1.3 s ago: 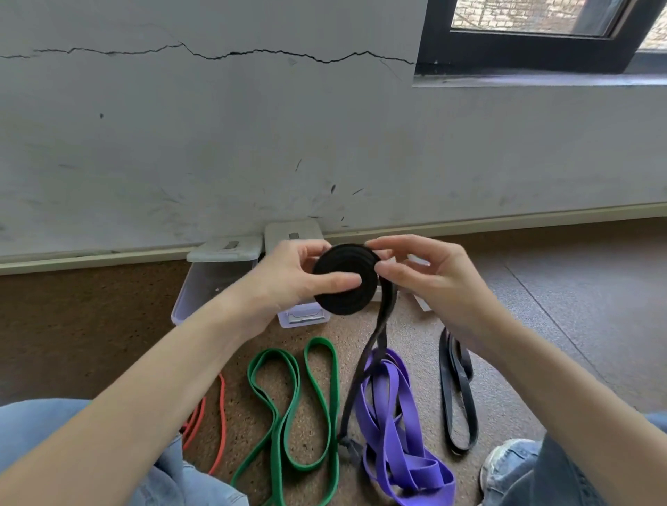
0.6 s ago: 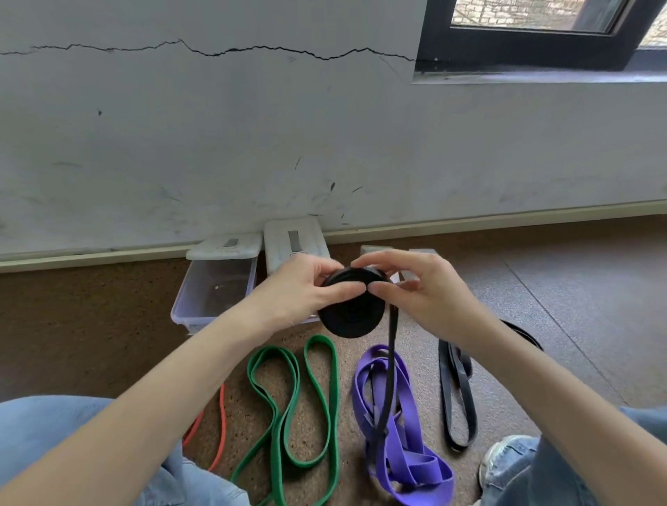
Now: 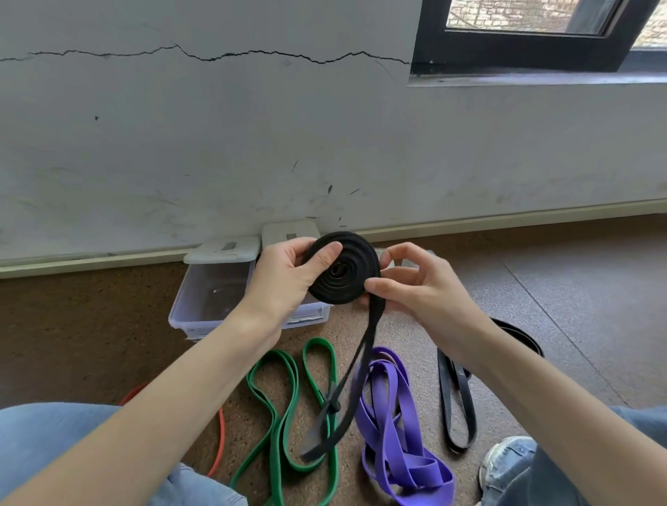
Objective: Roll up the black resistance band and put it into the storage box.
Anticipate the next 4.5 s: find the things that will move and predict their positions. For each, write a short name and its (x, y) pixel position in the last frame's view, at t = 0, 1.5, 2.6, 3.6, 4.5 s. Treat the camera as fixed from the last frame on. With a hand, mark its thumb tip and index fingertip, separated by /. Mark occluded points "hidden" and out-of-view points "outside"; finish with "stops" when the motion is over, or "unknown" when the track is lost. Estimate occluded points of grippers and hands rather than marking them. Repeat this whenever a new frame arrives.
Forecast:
black resistance band with knot: (342, 269) (337, 291) (339, 286) (329, 271) (326, 274)
left hand: (338, 244)/(343, 246) (363, 254)/(360, 258) (340, 254)/(347, 252) (323, 239)/(330, 234) (328, 245)/(327, 238)
right hand: (365, 285)/(376, 269) (361, 279)/(367, 260) (361, 282)/(369, 261) (360, 281)/(374, 264) (353, 304)/(366, 272)

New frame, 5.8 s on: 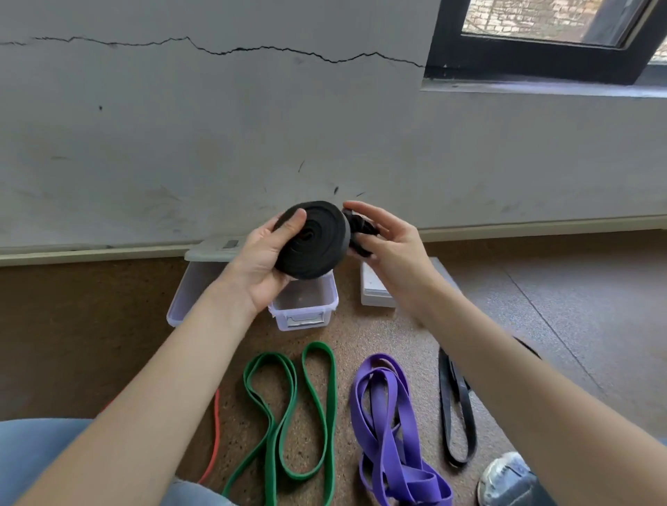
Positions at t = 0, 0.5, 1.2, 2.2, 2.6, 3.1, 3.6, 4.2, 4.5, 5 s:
black resistance band with knot: (314, 240) (293, 291) (295, 284) (295, 326) (299, 318) (305, 334) (291, 318) (285, 280) (295, 271) (297, 270)
left hand: (305, 211)/(315, 209) (292, 274)/(285, 267) (267, 291)/(282, 298) (294, 324)/(297, 312) (295, 313)/(301, 300) (310, 328)/(310, 317) (289, 307)/(288, 302) (276, 272)/(288, 272) (282, 278)/(289, 260) (280, 268)/(287, 274)
right hand: (352, 239)/(341, 207) (303, 289)/(304, 274) (303, 283)/(301, 282) (315, 289)/(319, 288) (298, 295)/(294, 306) (296, 280)/(289, 275) (312, 291)/(308, 284) (303, 272)/(300, 270) (311, 269)/(309, 266) (301, 266)/(307, 269)

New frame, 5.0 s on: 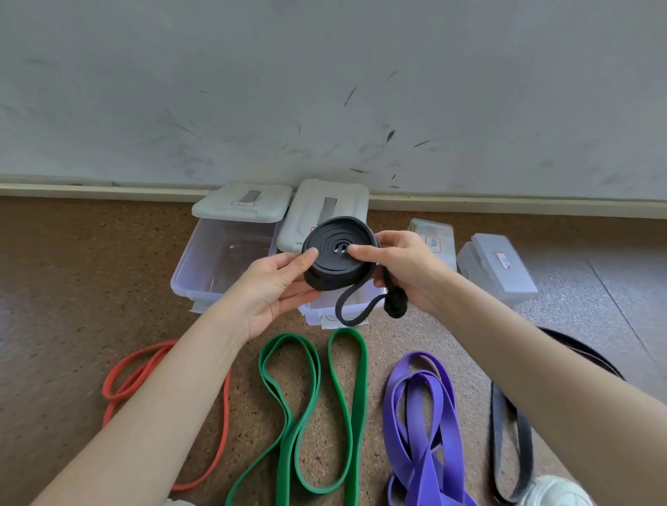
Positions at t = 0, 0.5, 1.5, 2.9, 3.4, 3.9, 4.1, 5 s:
black resistance band with knot: (340, 252) (329, 241) (330, 304) (353, 323) (349, 332) (345, 257) (352, 248) (339, 261)
left hand: (318, 251)/(325, 256) (324, 251)/(317, 238) (322, 293)/(333, 269) (344, 305)/(368, 276) (345, 318)/(369, 293) (330, 239)/(346, 224) (335, 225)/(343, 216) (351, 215)/(353, 217)
right hand: (347, 248)/(353, 251) (332, 241)/(342, 238) (353, 296)/(347, 281) (409, 260)/(398, 254) (409, 242)/(393, 232) (402, 255)/(408, 238) (407, 257)/(418, 249) (392, 261)/(399, 252)

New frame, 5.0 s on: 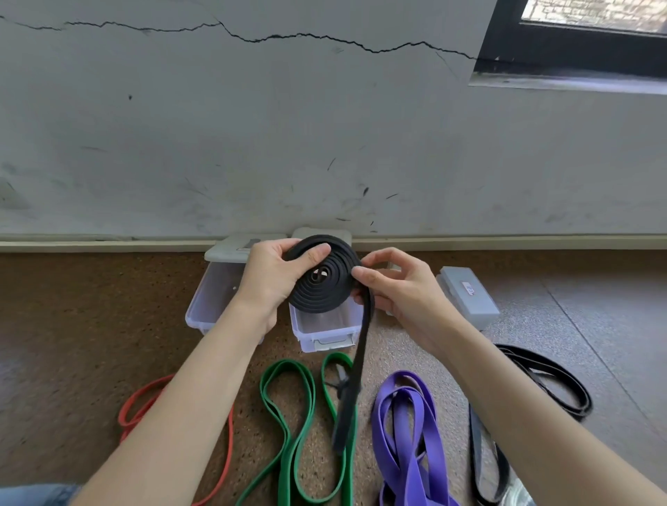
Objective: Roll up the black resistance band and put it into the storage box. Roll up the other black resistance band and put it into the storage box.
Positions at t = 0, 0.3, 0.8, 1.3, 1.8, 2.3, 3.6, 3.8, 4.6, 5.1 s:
black resistance band with knot: (321, 274) (321, 249) (319, 278) (309, 254) (311, 275) (304, 284) (322, 318) (319, 329) stops
left hand: (327, 246)/(329, 246) (311, 217)/(312, 222) (331, 246)/(326, 244) (289, 221)/(284, 228) (309, 245)/(306, 244) (297, 257)/(296, 259) (306, 300)/(305, 275) (300, 307)/(297, 285) (331, 327)/(336, 315) (414, 398)/(420, 387)
right hand: (354, 272)/(358, 267) (338, 276)/(353, 269) (347, 268)/(344, 253) (324, 279)/(345, 262) (340, 276)/(333, 243) (343, 282)/(345, 261) (330, 312)/(332, 301) (325, 323)/(324, 312) (371, 313)/(367, 307) (457, 461)/(471, 441)

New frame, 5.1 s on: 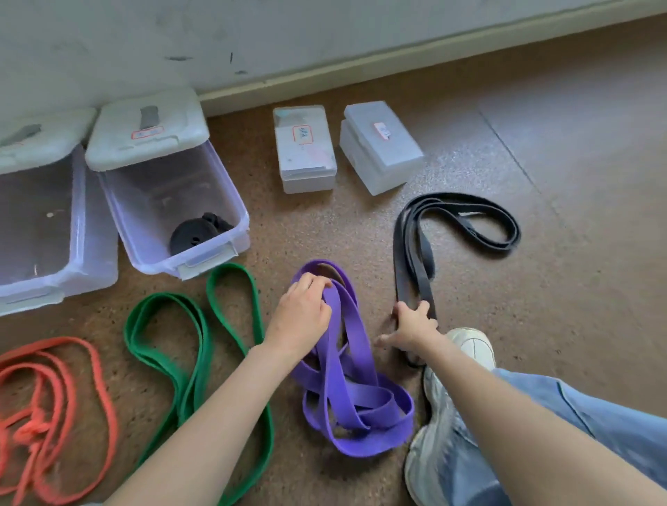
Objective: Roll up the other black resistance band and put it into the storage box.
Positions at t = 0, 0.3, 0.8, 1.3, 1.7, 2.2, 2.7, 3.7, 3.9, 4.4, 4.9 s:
black resistance band: (419, 256) (420, 248) (437, 317) (425, 373) (363, 332) (391, 345) (460, 268) (277, 207) (197, 158) (273, 168) (263, 153)
left hand: (320, 299)/(329, 281) (338, 320)/(339, 279) (419, 210)/(444, 142) unknown
right hand: (383, 340)/(398, 313) (394, 306)/(384, 306) (392, 187)/(342, 170) unknown

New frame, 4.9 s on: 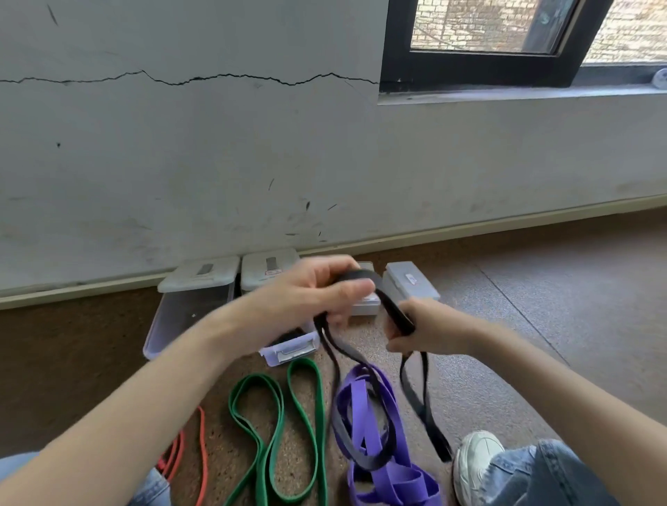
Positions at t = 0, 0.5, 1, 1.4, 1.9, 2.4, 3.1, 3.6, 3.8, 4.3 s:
black resistance band: (372, 285) (359, 325) (309, 366) (322, 367) (335, 389) (331, 390) (412, 352) (416, 369) (411, 371) (401, 364)
left hand: (373, 287)/(373, 298) (370, 333)/(366, 314) (357, 290)/(353, 308) (370, 316)/(368, 332) (360, 305)/(355, 331) (341, 285)/(340, 310) (315, 249)/(333, 248) (362, 320)/(344, 318) (364, 329)/(349, 304) (340, 286)/(349, 288)
right hand: (380, 345)/(391, 341) (364, 350)/(382, 344) (372, 342)/(391, 337) (373, 341)/(385, 335) (378, 334)/(388, 328) (378, 290)/(371, 261) (371, 281)/(365, 288) (345, 308)/(353, 294) (347, 301)/(351, 287) (335, 311)/(351, 273)

